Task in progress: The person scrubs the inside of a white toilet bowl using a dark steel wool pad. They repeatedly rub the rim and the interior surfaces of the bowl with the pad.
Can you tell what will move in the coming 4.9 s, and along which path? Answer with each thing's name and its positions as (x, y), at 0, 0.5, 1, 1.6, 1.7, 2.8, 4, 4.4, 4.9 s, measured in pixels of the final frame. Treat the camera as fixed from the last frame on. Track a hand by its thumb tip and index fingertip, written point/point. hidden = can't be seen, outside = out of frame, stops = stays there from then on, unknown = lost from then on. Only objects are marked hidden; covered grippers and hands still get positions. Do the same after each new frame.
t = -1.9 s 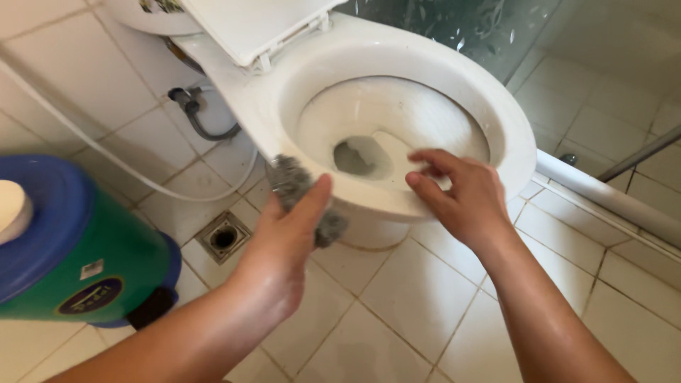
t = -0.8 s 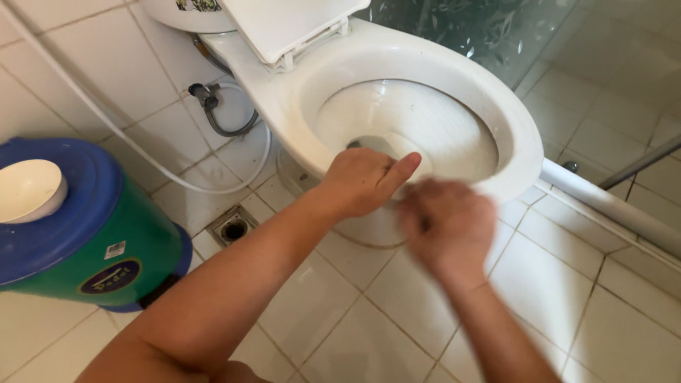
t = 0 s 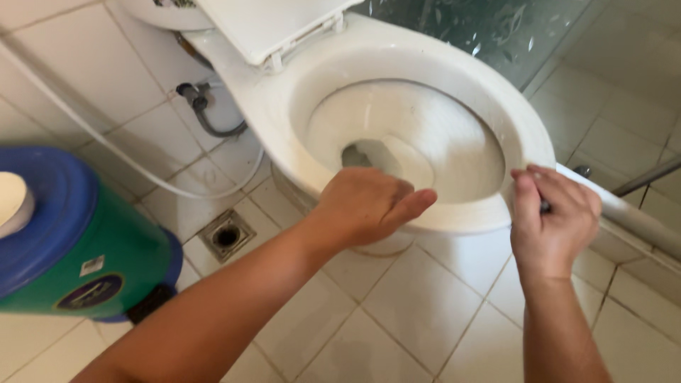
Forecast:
dark steel wool pad: (544, 204) (495, 220) (491, 205) (487, 189) (461, 200) (504, 205) (524, 93) (480, 243) hidden
left hand: (431, 198)/(390, 221) (432, 195)/(388, 220) (434, 202)/(389, 221) (436, 213)/(391, 221) (436, 213)/(390, 223) (445, 216)/(394, 223) (454, 227)/(393, 223) (465, 231)/(403, 221) (465, 233)/(415, 213)
right hand: (515, 169)/(507, 173) (444, 193)/(455, 201) (472, 187)/(474, 187) (471, 212)/(471, 185) (452, 214)/(460, 198) (483, 207)/(480, 206) (500, 101)/(508, 95) (475, 240)/(485, 234) (490, 203)/(473, 190)

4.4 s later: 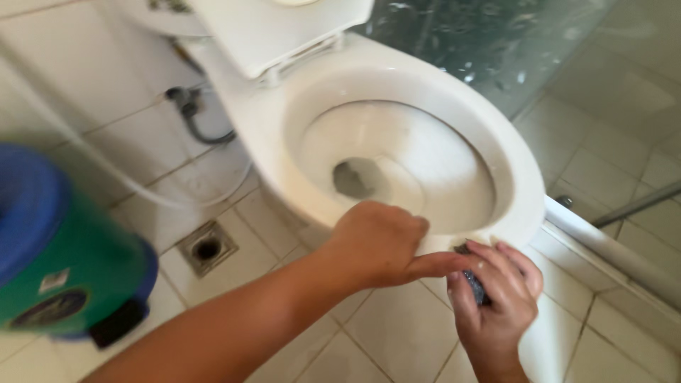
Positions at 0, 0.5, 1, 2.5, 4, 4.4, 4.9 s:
dark steel wool pad: (473, 279) hidden hidden (486, 260) (537, 187) (540, 200) (530, 181)
left hand: (460, 271)/(397, 252) (460, 271)/(409, 245) (467, 285)/(425, 241) (438, 279)/(426, 247) (448, 268)/(441, 237) (454, 270)/(450, 237) (455, 273)/(448, 237)
right hand: (468, 275)/(478, 270) (483, 232)/(466, 217) (479, 212)/(459, 191) (485, 235)/(488, 229) (516, 183)/(512, 181) (510, 186)/(516, 188) (502, 177)/(504, 177)

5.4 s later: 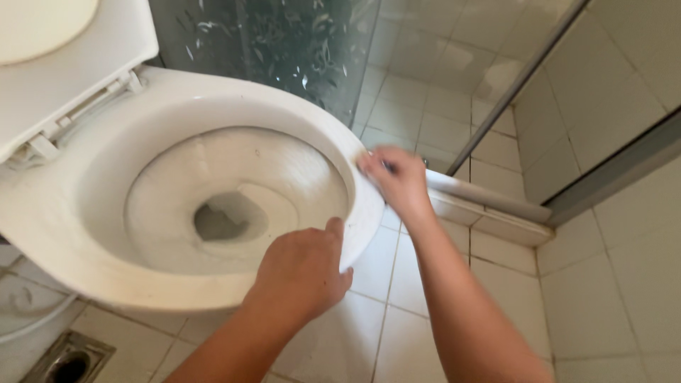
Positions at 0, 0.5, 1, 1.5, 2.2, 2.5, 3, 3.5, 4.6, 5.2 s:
dark steel wool pad: (387, 166) (387, 175) (388, 162) (377, 143) (363, 129) (386, 245) (395, 227) (403, 190) (373, 183) (353, 146)
right hand: (364, 167)/(368, 166) (361, 171)/(365, 167) (361, 164)/(365, 163) (358, 155)/(361, 153) (356, 140)/(356, 136) (359, 228)/(360, 221) (364, 215)/(364, 210) (378, 199)/(378, 196) (364, 188)/(362, 186) (347, 152)/(348, 146)

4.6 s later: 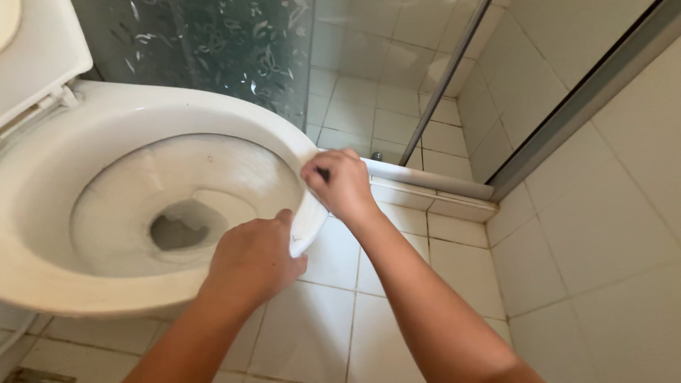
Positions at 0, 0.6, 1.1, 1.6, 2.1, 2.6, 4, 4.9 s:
dark steel wool pad: (322, 173) (297, 139) (311, 164) (328, 194) (308, 207) (232, 255) (94, 284) (38, 240)
left hand: (298, 259)/(280, 237) (296, 263)/(281, 230) (297, 262)/(287, 236) (269, 184)/(232, 150) (315, 219)/(304, 186) (248, 271)/(238, 241) (103, 293)/(104, 269) (59, 243)/(57, 232)
right hand: (314, 179)/(312, 177) (292, 146)/(292, 140) (280, 126)/(276, 119) (276, 235)/(274, 230) (329, 157)/(320, 156) (297, 250)/(286, 207) (308, 261)/(286, 220) (297, 268)/(283, 226)

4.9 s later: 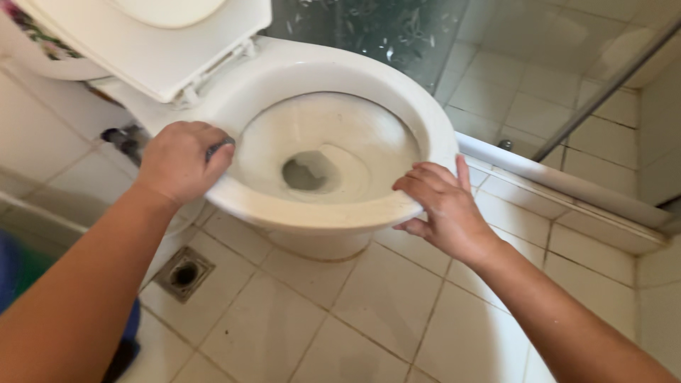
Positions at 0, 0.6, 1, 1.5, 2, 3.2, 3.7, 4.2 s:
dark steel wool pad: (218, 149) (258, 176) hidden hidden hidden hidden hidden hidden
left hand: (231, 154)/(229, 146) (273, 176)/(265, 173) (373, 181)/(361, 192) (275, 183)/(270, 180) (380, 183)/(367, 190) (296, 178)/(284, 188) (285, 180)/(274, 174) (386, 185)/(385, 186)

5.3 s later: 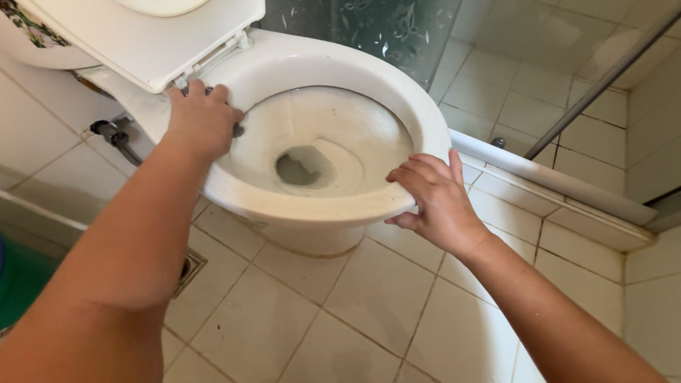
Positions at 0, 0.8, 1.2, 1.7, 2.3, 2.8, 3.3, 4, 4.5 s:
dark steel wool pad: (226, 119) (328, 162) (378, 183) (236, 147) (302, 169) (360, 188) (361, 188) (362, 188) hidden
left hand: (229, 125)/(243, 114) (326, 191)/(309, 190) (409, 153)/(402, 173) (259, 171)/(257, 162) (350, 191)/(342, 192) (392, 183)/(387, 198) (297, 193)/(289, 191) (375, 190)/(355, 194) (372, 196)/(361, 196)

